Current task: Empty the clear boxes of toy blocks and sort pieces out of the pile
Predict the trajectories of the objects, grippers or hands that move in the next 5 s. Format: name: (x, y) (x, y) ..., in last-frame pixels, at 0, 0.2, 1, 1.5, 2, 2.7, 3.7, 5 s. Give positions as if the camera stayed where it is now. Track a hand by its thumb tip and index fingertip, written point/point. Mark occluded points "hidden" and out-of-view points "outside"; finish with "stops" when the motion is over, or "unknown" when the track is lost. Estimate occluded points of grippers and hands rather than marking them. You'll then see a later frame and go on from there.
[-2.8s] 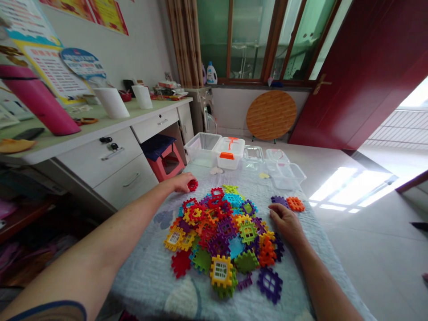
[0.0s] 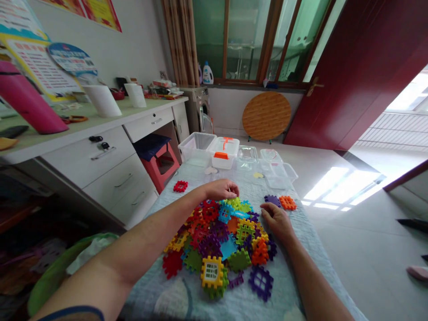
red toy tile: hidden hidden (214, 190) (208, 188) (210, 192) (208, 186) (209, 187) (183, 185)
left hand: (235, 198)/(237, 200) (235, 203)/(240, 206) (211, 191)/(212, 188) (210, 190)/(211, 187) (208, 200)/(212, 197) (210, 191)/(209, 188) (205, 194)/(209, 190) (177, 192)/(189, 180)
right hand: (262, 210)/(260, 209) (261, 209)/(257, 207) (255, 213)/(251, 209) stops

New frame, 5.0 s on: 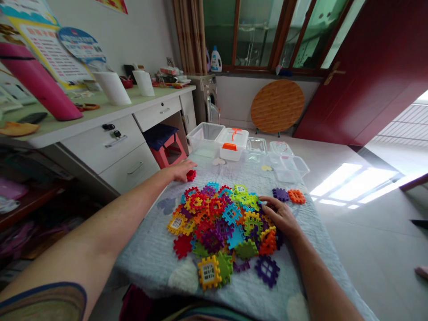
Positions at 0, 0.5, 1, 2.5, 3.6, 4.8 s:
lime green toy tile: hidden hidden hidden hidden (250, 191) (239, 191)
left hand: (185, 180)/(197, 169) (215, 281)/(228, 225) (218, 301)/(223, 238) (215, 213)/(215, 201) (190, 191)/(193, 188) (189, 192)/(191, 190)
right hand: (262, 206)/(258, 200) (264, 206)/(260, 199) (232, 293)/(224, 249) (239, 203)/(239, 207) (258, 193)/(251, 189) (244, 192)/(242, 197)

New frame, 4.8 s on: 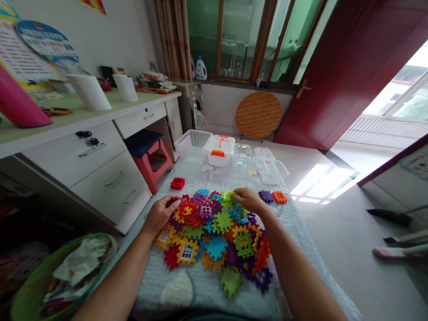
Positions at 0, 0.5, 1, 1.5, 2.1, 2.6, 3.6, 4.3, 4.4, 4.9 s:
lime green toy tile: (229, 196) (241, 188) (241, 190) (243, 190) (245, 189) hidden hidden hidden hidden hidden
lime green window tile: (227, 200) (227, 200) (227, 200) (228, 198) (227, 197) (242, 190) (248, 192) stops
right hand: (234, 198)/(232, 202) (244, 188)/(239, 184) (244, 192)/(240, 190) (229, 201)/(226, 191) (223, 203)/(224, 196) (241, 195)/(243, 187) (248, 201)/(244, 188) (255, 189)/(251, 178) (253, 197)/(247, 184) (250, 198)/(243, 186)

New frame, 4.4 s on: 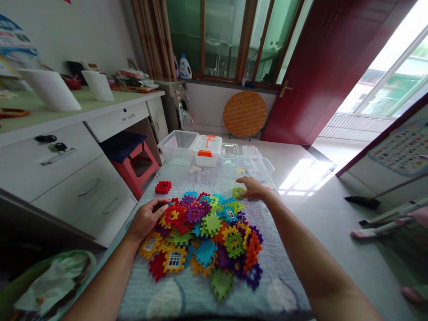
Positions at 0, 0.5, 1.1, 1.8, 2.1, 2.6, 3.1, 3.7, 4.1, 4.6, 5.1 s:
purple window tile: (195, 213) (195, 213) (195, 213) (232, 200) (229, 207) (223, 198) (216, 189) (228, 207) stops
right hand: (242, 195)/(236, 183) (239, 196)/(232, 185) (194, 226)/(191, 212) (234, 197)/(232, 200) (229, 203)/(226, 202) (208, 206)/(211, 207) (220, 189)/(223, 190) (231, 201)/(224, 201) (223, 211)/(224, 200) (233, 213)/(220, 196) (233, 212)/(218, 195)

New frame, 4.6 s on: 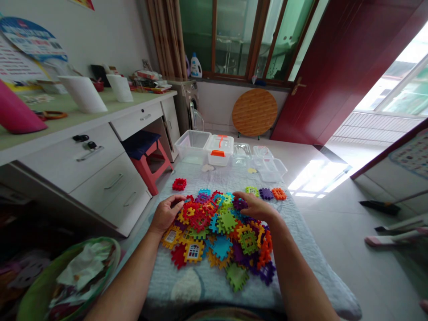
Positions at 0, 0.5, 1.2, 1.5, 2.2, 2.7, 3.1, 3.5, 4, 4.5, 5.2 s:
purple window tile: (239, 204) (240, 204) (239, 203) (240, 203) (239, 202) (238, 202) (237, 182) (236, 187) stops
right hand: (246, 212)/(233, 195) (246, 211)/(231, 194) (245, 211)/(231, 200) (245, 210)/(235, 204) (244, 210)/(235, 204) (242, 211)/(237, 206) (237, 189)/(236, 184) (236, 193)/(234, 186) stops

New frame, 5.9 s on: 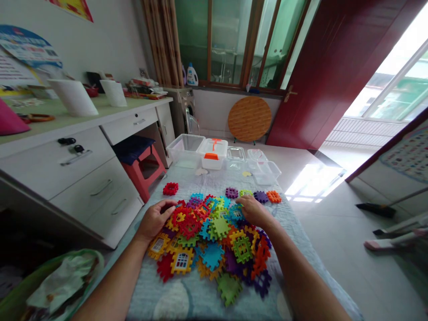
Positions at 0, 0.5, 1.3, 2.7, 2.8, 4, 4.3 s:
right hand: (243, 208)/(234, 207) (244, 200)/(238, 200) (232, 198)/(225, 186) (208, 207)/(199, 206) (206, 205)/(198, 204) (222, 206)/(215, 200) (209, 212)/(201, 205)

